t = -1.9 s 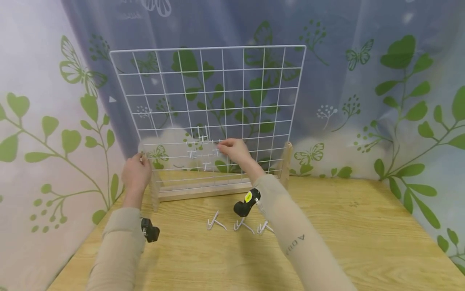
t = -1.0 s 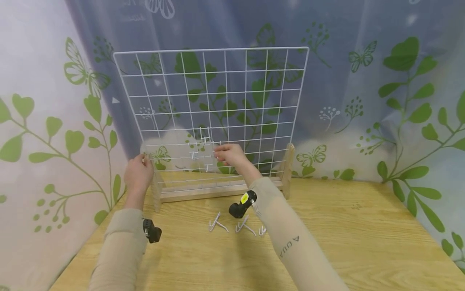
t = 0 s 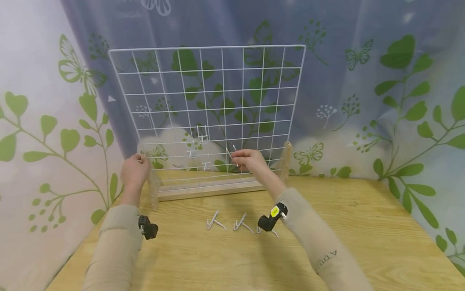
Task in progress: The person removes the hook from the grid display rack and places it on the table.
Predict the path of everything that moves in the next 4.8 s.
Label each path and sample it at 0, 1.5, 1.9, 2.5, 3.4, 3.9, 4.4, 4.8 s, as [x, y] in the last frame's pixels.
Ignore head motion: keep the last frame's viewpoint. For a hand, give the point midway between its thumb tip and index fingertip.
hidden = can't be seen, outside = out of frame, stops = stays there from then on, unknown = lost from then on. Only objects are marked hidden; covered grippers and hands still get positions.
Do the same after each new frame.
white metal hook: [234, 154] [277, 191] [274, 200] [267, 204] [264, 207] stops
right hand: [233, 156] [275, 190] [273, 199] [267, 202] [265, 203] [266, 200] [259, 188] [254, 181]

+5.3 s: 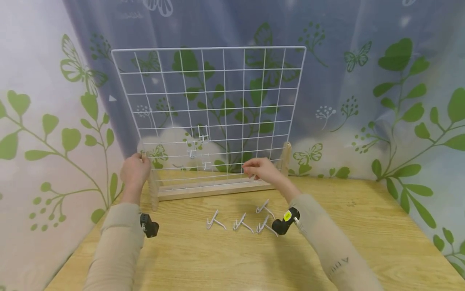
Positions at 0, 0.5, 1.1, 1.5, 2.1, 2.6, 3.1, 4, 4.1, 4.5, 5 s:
white metal hook: [203, 135] [203, 135] [203, 135] [202, 135] [201, 135] [200, 132] [201, 131] [214, 143] [216, 145] [232, 155] [252, 164]
right hand: [243, 167] [226, 150] [212, 133] [203, 134] [202, 137] [200, 136] [204, 137] [216, 150] [218, 152] [234, 161] [254, 172]

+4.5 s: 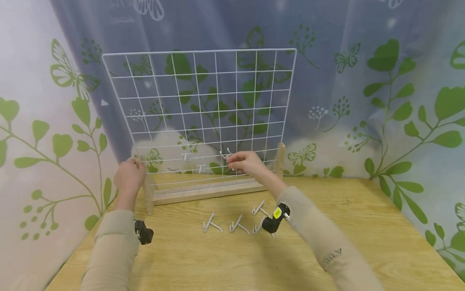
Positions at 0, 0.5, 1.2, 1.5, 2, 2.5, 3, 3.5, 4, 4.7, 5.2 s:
white metal hook: [227, 157] [247, 166] [267, 190] [271, 204] [279, 210] stops
right hand: [229, 163] [249, 173] [271, 193] [275, 200] [282, 207] [286, 208] [284, 208] [282, 201] [268, 183] [242, 170] [234, 169]

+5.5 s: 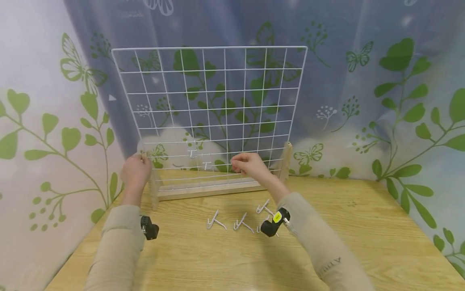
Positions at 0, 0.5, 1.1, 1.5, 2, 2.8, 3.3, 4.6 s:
white metal hook: [192, 151] [192, 151] [192, 151] [193, 151] [192, 150] [190, 151] [190, 147] [225, 145]
right hand: [231, 161] [215, 151] [199, 146] [195, 147] [193, 149] [190, 152] [191, 150] [228, 150]

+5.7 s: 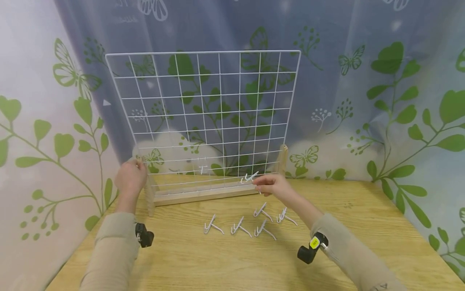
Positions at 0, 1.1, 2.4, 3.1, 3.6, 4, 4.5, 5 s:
white metal hook: [251, 179] [285, 218] [289, 231] stops
right hand: [254, 183] [286, 217] [292, 229] [292, 220] [287, 202] [280, 192] [265, 183] [253, 175]

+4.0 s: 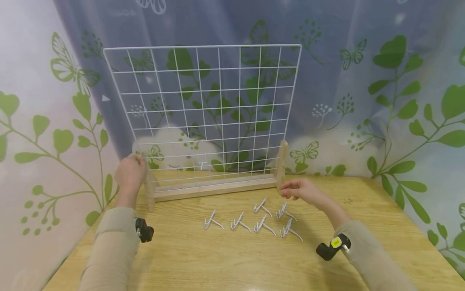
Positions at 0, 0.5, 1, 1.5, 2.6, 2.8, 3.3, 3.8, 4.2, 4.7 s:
right hand: [279, 188] [265, 180] [253, 171] [236, 161] [210, 159] [207, 158] [200, 163] [201, 165] [202, 162] [206, 161]

